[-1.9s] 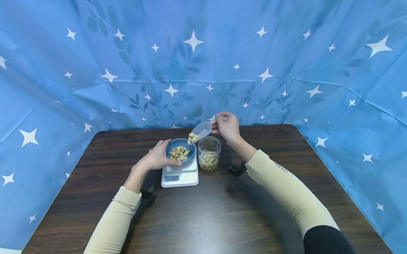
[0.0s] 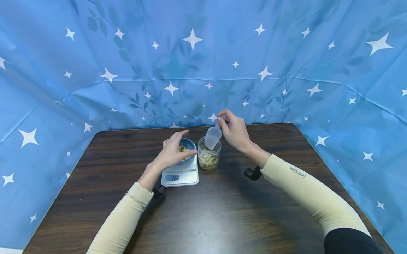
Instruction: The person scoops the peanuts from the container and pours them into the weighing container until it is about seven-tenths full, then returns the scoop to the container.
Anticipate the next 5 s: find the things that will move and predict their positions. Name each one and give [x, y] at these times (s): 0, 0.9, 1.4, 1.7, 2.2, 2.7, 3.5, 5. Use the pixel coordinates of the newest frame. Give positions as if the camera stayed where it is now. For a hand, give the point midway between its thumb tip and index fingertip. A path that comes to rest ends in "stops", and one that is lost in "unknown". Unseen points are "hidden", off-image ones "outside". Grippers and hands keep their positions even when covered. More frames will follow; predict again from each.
translucent plastic scoop: [213, 136] [207, 141] [208, 144] [208, 143] [209, 143] [207, 145] [209, 140] [215, 131]
left hand: [195, 140] [209, 145] stops
right hand: [220, 118] [208, 127] [207, 131] [208, 129] [208, 128] [207, 132] [217, 123] [233, 117]

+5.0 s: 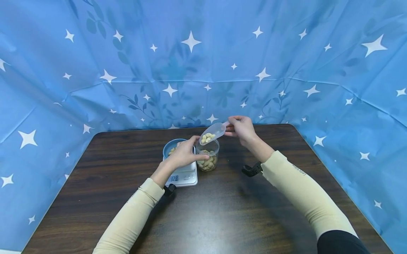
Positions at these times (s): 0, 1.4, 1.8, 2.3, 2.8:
translucent plastic scoop: [214, 132] [200, 132] [196, 131] [200, 129] [211, 134]
left hand: [208, 147] [178, 151] stops
right hand: [231, 118] [218, 118] [212, 115] [216, 111] [226, 114]

